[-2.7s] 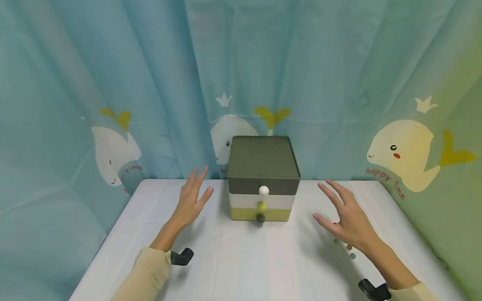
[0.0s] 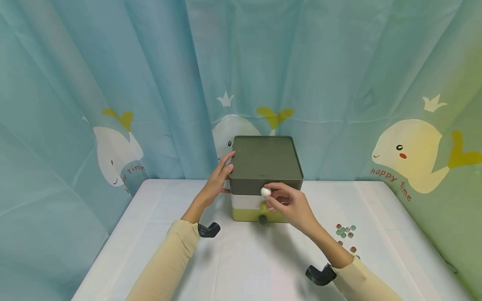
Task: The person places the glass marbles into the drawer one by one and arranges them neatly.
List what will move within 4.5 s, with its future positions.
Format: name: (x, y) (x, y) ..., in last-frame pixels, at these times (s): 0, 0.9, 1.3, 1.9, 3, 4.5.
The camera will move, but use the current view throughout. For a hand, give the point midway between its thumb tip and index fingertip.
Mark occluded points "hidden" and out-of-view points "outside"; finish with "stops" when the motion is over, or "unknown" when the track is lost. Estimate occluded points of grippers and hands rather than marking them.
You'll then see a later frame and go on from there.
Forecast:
dark green drawer with white knob: (265, 187) (267, 191) (268, 196) (269, 206) (268, 213) (268, 214)
right hand: (265, 195) (266, 202) (268, 211) (273, 232) (270, 246) (327, 215)

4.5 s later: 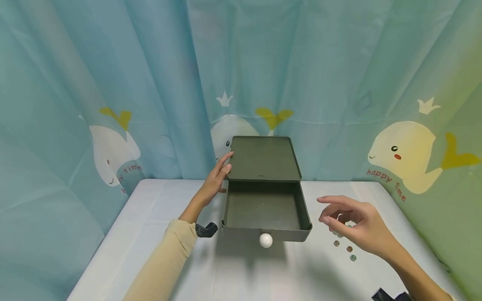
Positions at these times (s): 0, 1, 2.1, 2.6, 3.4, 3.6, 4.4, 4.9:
green glass marble: (349, 226) (349, 226) (349, 226) (349, 226) (349, 226) (349, 227) (351, 225) (352, 213)
right hand: (325, 215) (341, 208) (356, 226) (352, 229) (352, 230) (351, 230) (353, 228) (354, 216)

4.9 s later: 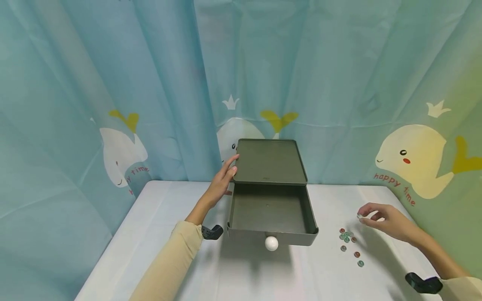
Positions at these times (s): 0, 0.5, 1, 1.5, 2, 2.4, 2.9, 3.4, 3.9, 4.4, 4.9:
green glass marble: (359, 217) (363, 201) (362, 189) (352, 178) (333, 172) (315, 172) (289, 184) (271, 203) (268, 214) stops
right hand: (361, 220) (367, 206) (363, 194) (354, 183) (336, 177) (317, 175) (290, 188) (273, 207) (268, 218) stops

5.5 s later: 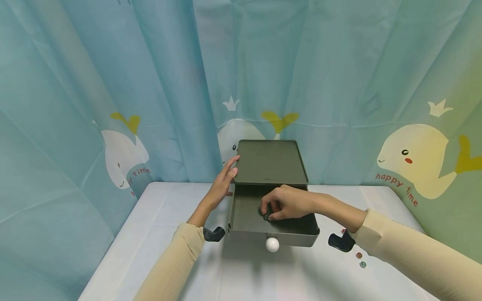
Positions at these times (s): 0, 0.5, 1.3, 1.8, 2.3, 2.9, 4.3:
green glass marble: (266, 217) (264, 227) hidden hidden hidden hidden hidden
right hand: (266, 219) (268, 216) (274, 204) (284, 199) (310, 198) (343, 210) (360, 242)

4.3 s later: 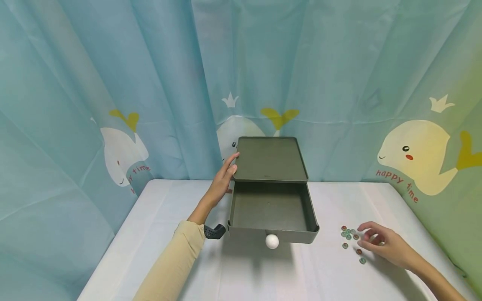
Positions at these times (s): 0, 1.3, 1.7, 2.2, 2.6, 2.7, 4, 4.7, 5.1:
red glass marble: (355, 237) (356, 237) (356, 238) (357, 238) (355, 238) (356, 236) (349, 216) (346, 202) (346, 196)
right hand: (360, 239) (357, 242) (356, 242) (356, 243) (358, 241) (358, 240) (353, 221) (350, 206) (348, 199)

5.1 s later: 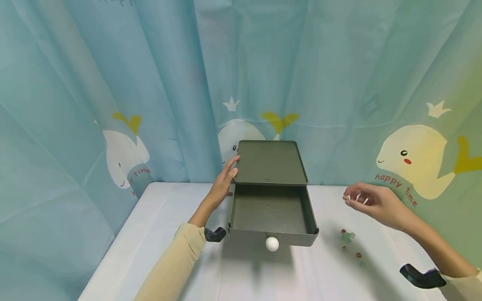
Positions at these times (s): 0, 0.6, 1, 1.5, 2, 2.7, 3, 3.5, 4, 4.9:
red glass marble: (345, 197) (339, 188) (327, 181) (303, 180) (283, 184) (266, 202) (266, 209) (265, 215) (264, 216) (263, 220)
right hand: (348, 202) (341, 194) (329, 187) (306, 184) (285, 188) (267, 205) (266, 212) stops

